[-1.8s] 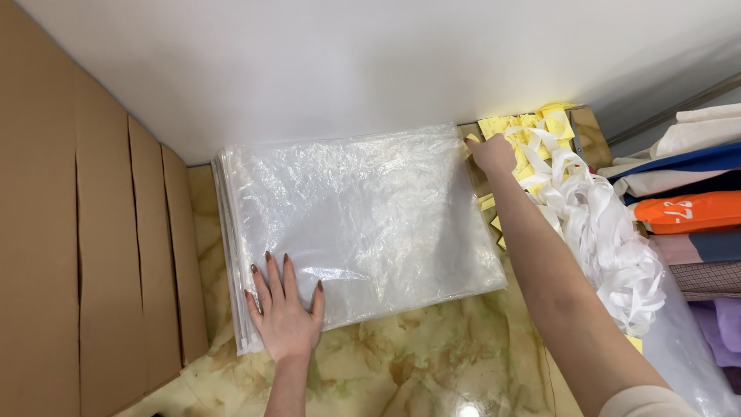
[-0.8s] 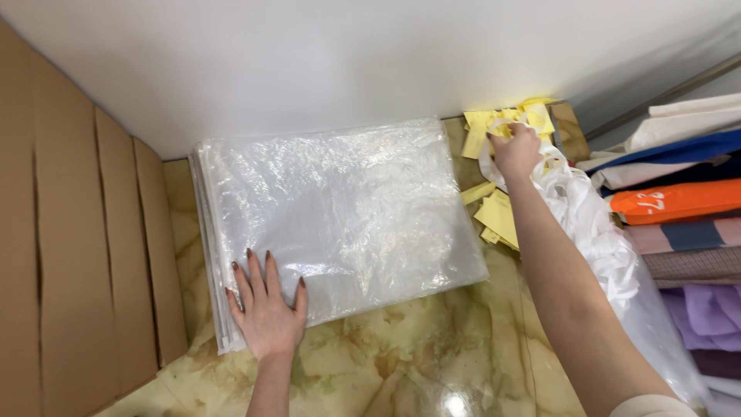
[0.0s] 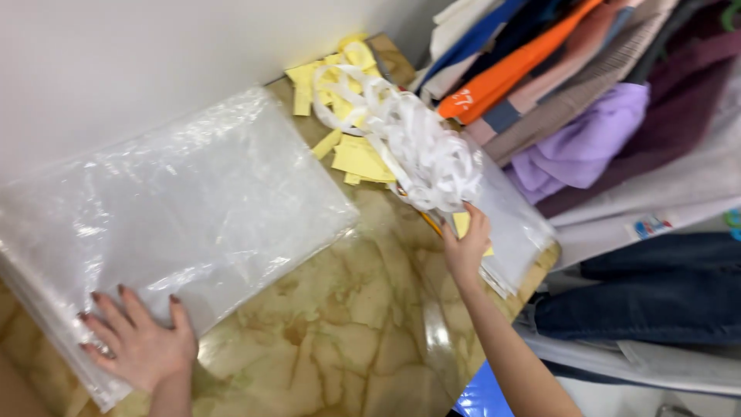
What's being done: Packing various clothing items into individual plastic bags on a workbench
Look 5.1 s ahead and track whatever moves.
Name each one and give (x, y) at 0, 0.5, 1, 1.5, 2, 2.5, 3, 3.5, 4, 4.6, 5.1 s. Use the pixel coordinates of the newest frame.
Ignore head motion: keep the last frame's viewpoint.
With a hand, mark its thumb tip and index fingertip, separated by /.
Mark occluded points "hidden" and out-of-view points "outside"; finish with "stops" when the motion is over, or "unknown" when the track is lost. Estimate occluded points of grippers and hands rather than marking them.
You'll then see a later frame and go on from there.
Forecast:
yellow sticky note pad: (467, 228) (469, 233) (466, 234) (412, 215) (344, 150) stops
orange pencil: (430, 221) (430, 221) (430, 221) (430, 221) (424, 221) (419, 221) (416, 241) (392, 218) (355, 155) (367, 151) (367, 151)
left hand: (170, 299)/(117, 287) (173, 304)/(124, 292) (175, 306)/(124, 292) (174, 307)/(122, 294) (173, 309)/(124, 295) (170, 310)/(118, 296) (168, 312)/(120, 299) (174, 310)/(123, 297) (171, 311)/(123, 298) (168, 314)/(121, 300) (170, 316)/(121, 304)
right hand: (445, 224)/(464, 205) (467, 239)/(492, 239) (469, 239)/(491, 238) (431, 205)/(439, 200) (409, 199)/(409, 194) (435, 241)/(436, 240) (430, 279)/(433, 277) (429, 227)/(419, 239) (376, 182)/(382, 156) (335, 213)/(353, 212) (328, 213)/(344, 207)

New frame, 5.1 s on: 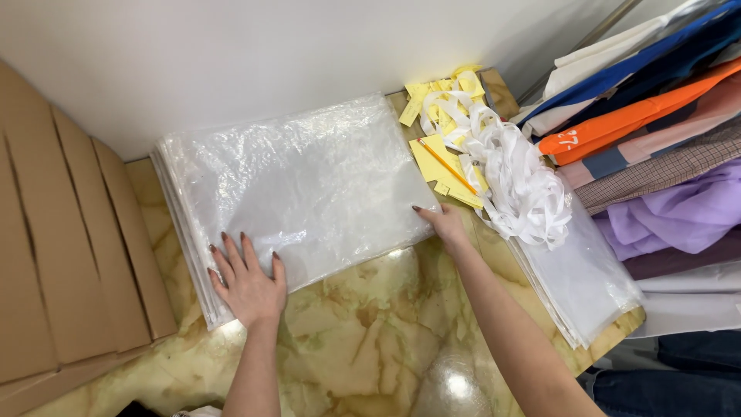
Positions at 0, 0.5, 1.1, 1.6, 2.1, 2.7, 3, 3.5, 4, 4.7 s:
stack of large clear plastic bags: (296, 199) (335, 230) (361, 312) (331, 318) (335, 312) (338, 319) (336, 311) (328, 295) (325, 290) (447, 353)
left hand: (273, 257)/(245, 235) (290, 290)/(262, 269) (362, 351)/(335, 327) (336, 358)/(351, 340) (222, 371)/(269, 327) (286, 324)/(251, 315) (284, 318)/(251, 284) (252, 311)/(194, 307) (321, 330)/(275, 321) (384, 355)/(344, 332)
right hand: (413, 209)/(425, 210) (439, 229)/(449, 219) (410, 295)/(406, 285) (340, 379)/(331, 368) (355, 383)/(348, 378) (370, 311)/(373, 275) (358, 301)/(372, 251) (363, 298)/(376, 248) (364, 295)/(371, 277) (495, 347)/(487, 335)

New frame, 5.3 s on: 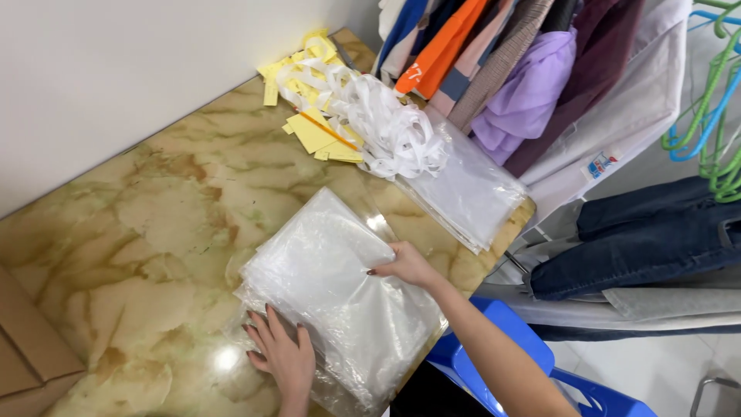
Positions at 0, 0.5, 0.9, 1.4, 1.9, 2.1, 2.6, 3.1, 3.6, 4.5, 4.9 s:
stack of large clear plastic bags: (338, 295) (457, 261) (467, 244) (477, 236) (464, 186) (452, 189) (446, 188) (457, 182) (464, 179) stops
bundle of white ribbons: (380, 122) (380, 122) (393, 107) (372, 121) (336, 108) (329, 111) (338, 100) (339, 110) stops
left hand: (299, 330)/(269, 309) (380, 278)/(365, 254) (435, 166)/(440, 142) (420, 147)/(422, 144) (339, 105)/(337, 109) (318, 105)/(318, 107) (365, 155)/(356, 114) (408, 239)/(388, 215) (370, 296)/(343, 280) outside outside
right hand: (371, 272)/(373, 266) (503, 239)/(497, 233) (511, 218)/(513, 214) (517, 206)/(516, 206) (506, 140)/(512, 137) (491, 141)/(491, 138) (483, 155)/(492, 134) (449, 179)/(458, 160) (439, 202)/(446, 174) outside outside

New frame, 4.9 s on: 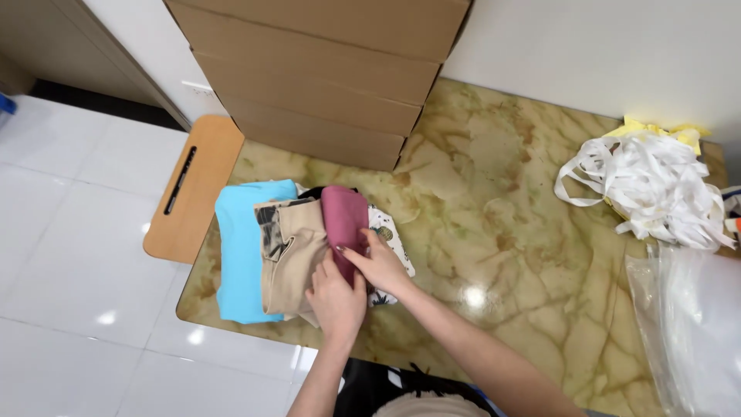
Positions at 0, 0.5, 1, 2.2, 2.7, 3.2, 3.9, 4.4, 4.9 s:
pink T-shirt: (345, 226) (371, 247) (495, 271) (523, 264) (533, 266) (528, 263) (477, 261) (496, 254) (488, 253)
left hand: (358, 277)/(329, 252) (364, 273)/(369, 256) (431, 261)/(432, 249) (496, 276)/(478, 260) (505, 253)/(495, 257) (485, 246)/(478, 248) (409, 244)/(402, 249) (451, 239)/(438, 206) (477, 265)/(466, 234)
right hand: (340, 250)/(358, 232) (378, 242)/(376, 237) (518, 252)/(511, 243) (534, 284)/(557, 252) (576, 282)/(585, 256) (594, 281)/(621, 266) (548, 284)/(555, 274) (543, 277)/(567, 257) (561, 283)/(567, 255)

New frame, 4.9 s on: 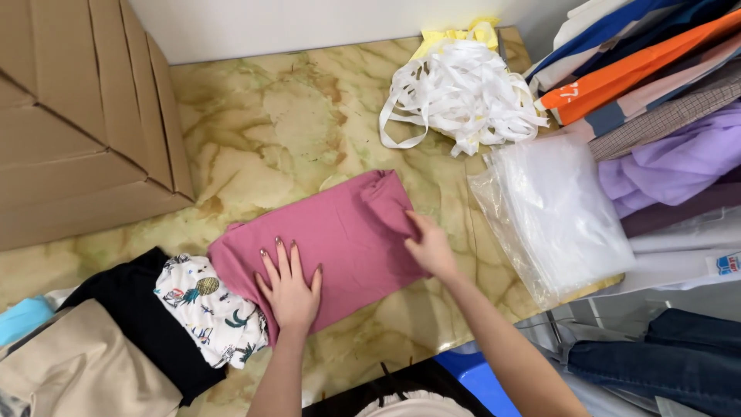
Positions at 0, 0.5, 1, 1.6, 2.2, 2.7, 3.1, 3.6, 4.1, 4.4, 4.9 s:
pink T-shirt: (324, 251) (347, 241) (352, 239) (369, 238) (373, 243) (390, 267) (403, 297) (397, 289) (397, 279) (403, 281) (404, 285)
left hand: (319, 269)/(293, 244) (319, 267)/(296, 242) (323, 260)/(296, 238) (335, 264)/(307, 240) (293, 336)/(292, 295) (298, 350)/(300, 320) (348, 378)/(336, 345) (337, 279)/(316, 257) stops
right hand: (409, 242)/(405, 210) (441, 220)/(456, 194) (471, 215)/(472, 208) (513, 215)/(521, 216) (517, 238)/(515, 242) (549, 251)/(554, 262) (567, 275)/(575, 264) (499, 269)/(518, 263) (507, 239)/(507, 238) (499, 167)/(492, 166) (427, 218)/(434, 194)

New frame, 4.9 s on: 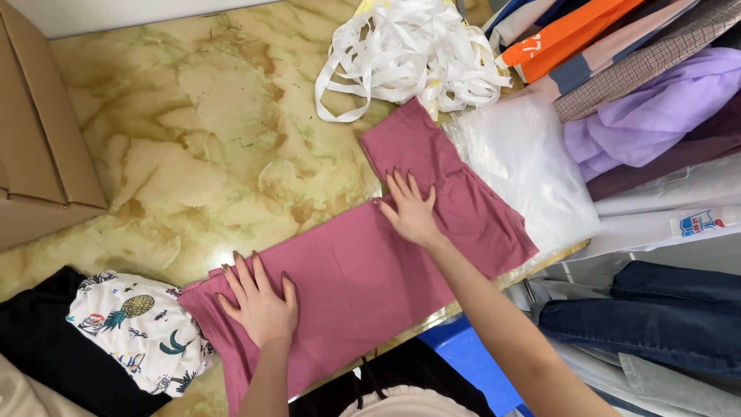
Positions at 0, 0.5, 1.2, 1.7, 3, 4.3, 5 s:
pink T-shirt: (359, 278) (358, 274) (360, 273) (361, 269) (327, 243) (346, 246) (347, 252)
left hand: (284, 279)/(256, 258) (284, 279)/(255, 258) (284, 278)/(255, 257) (246, 286)/(225, 267) (179, 269)/(158, 263) (230, 273)/(229, 248) (236, 264)/(239, 254)
right hand: (380, 202)/(387, 173) (399, 178)/(413, 149) (388, 153)/(410, 131) (375, 150)/(385, 144) (404, 110)/(400, 116) (490, 144)/(484, 156) (504, 167)/(498, 178)

